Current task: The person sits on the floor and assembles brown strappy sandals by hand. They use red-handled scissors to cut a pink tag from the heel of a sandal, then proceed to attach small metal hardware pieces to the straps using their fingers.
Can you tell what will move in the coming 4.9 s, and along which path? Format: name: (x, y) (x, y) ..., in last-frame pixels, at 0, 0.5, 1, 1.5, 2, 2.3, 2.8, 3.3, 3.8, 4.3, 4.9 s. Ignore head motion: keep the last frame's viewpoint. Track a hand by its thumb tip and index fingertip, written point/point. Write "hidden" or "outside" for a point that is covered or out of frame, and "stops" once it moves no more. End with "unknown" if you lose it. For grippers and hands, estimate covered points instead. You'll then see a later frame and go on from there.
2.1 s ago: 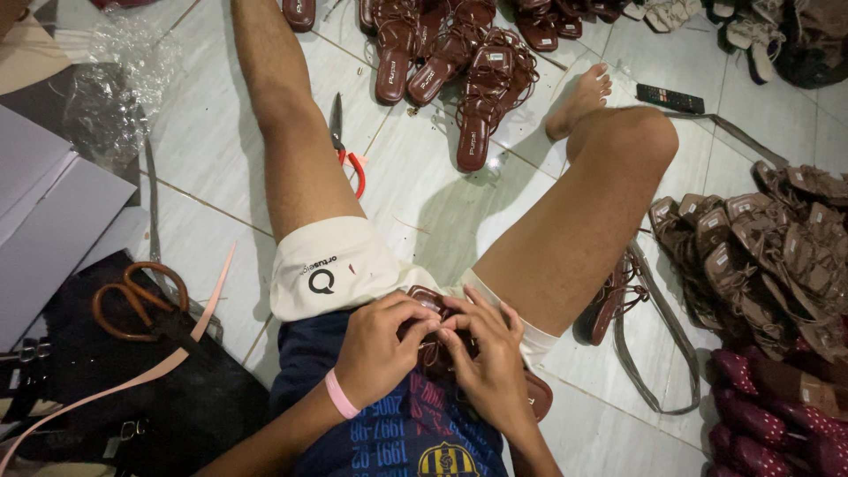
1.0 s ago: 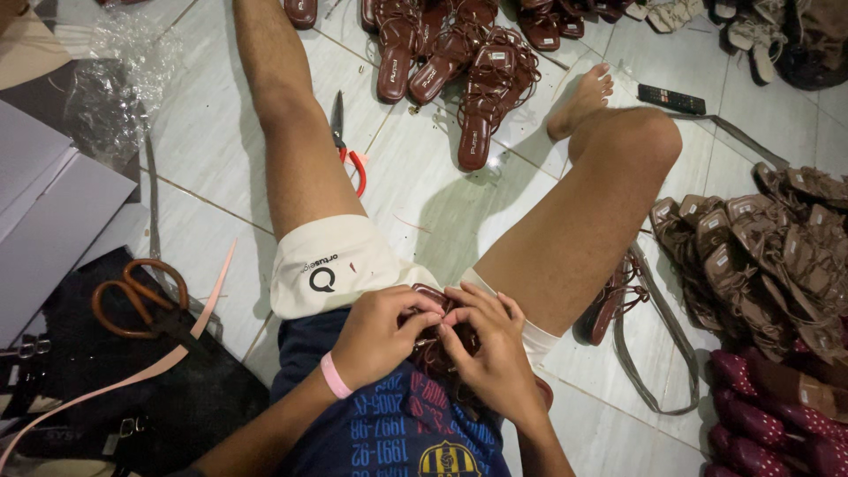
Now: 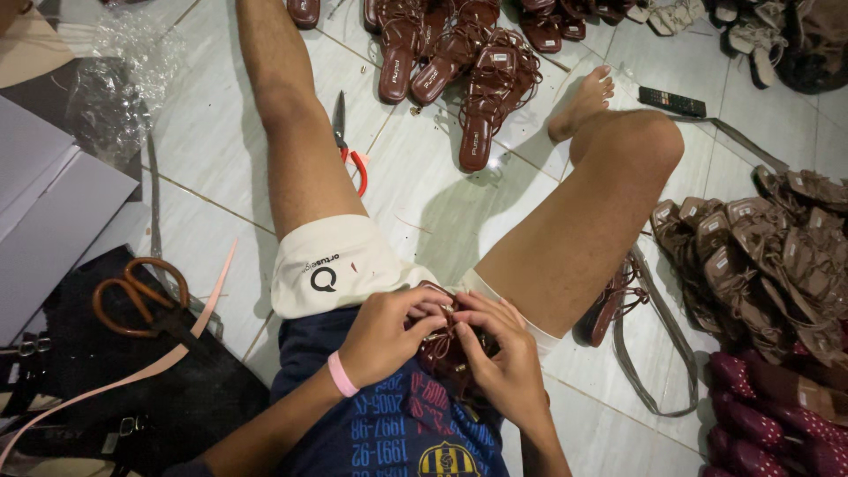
brown strappy sandal: (461, 355) (462, 357) (463, 358) (478, 364) (479, 372) (480, 375) (463, 366) (464, 365) (463, 365) (468, 354) (466, 351)
left hand: (441, 320)/(448, 302) (454, 320)/(457, 302) (450, 320)/(459, 304) (453, 330)/(449, 280) (454, 332)/(442, 280) (454, 330)/(446, 279) (452, 323)/(453, 308) (446, 315)/(447, 310) (442, 313)/(445, 308) stops
right hand: (459, 328)/(457, 316) (462, 329)/(466, 300) (462, 330)/(466, 300) (471, 321)/(463, 305) (477, 336)/(459, 314) (482, 341)/(459, 316) (455, 337)/(463, 316) (454, 335)/(456, 327) (449, 334)/(452, 330) stops

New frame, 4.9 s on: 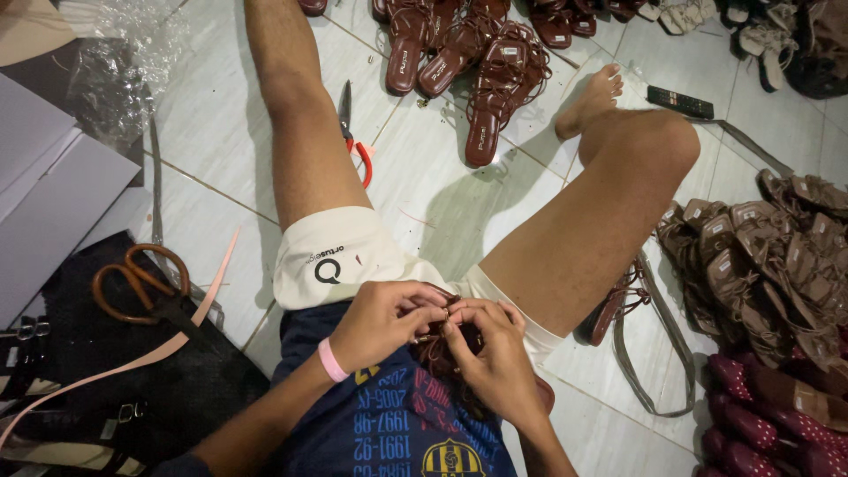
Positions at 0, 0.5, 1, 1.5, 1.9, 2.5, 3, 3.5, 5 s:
left hand: (438, 312)/(445, 305) (443, 311)/(444, 305) (438, 311)/(440, 310) (440, 306)/(441, 302) (441, 309)/(444, 301) (439, 310)/(445, 305) (438, 315)/(442, 309) (436, 318)/(439, 312) (453, 323)/(465, 304)
right hand: (447, 330)/(453, 325) (445, 328)/(450, 323) (447, 330)/(453, 322) (450, 325)/(454, 311) (450, 326)/(450, 316) (449, 331)/(449, 322) (446, 332)/(446, 323) (449, 337)/(444, 326) (463, 350)/(468, 311)

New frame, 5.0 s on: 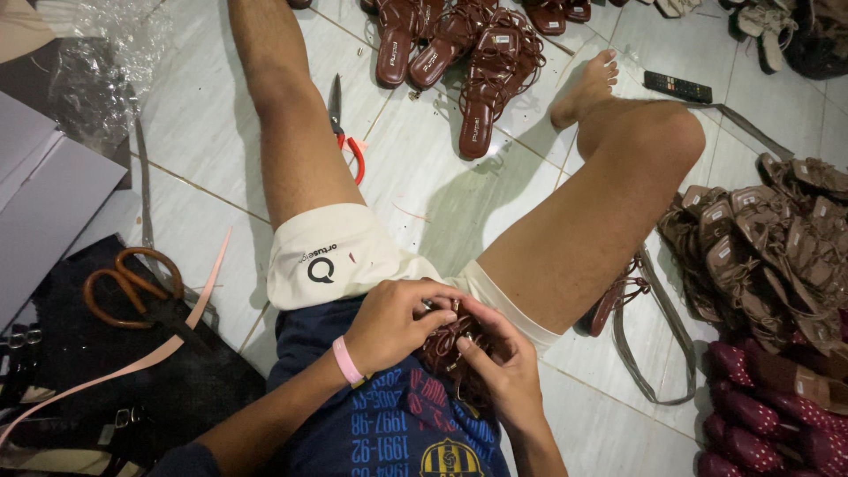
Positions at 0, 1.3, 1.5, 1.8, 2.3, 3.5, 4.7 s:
brown strappy sandal: (461, 355) (475, 376) (475, 375) (478, 381) (498, 397) (493, 403) (502, 395)
left hand: (449, 315)/(461, 294) (459, 330)/(466, 317) (461, 334)/(467, 320) (463, 337)/(469, 326) (466, 344)/(471, 336) (462, 354)/(467, 347) (478, 356)/(479, 344)
right hand: (460, 341)/(464, 301) (408, 211)/(404, 202) (402, 215)/(401, 211) (405, 220)/(408, 213) (512, 314)/(509, 306) (484, 361)/(514, 354) (499, 350)/(513, 342)

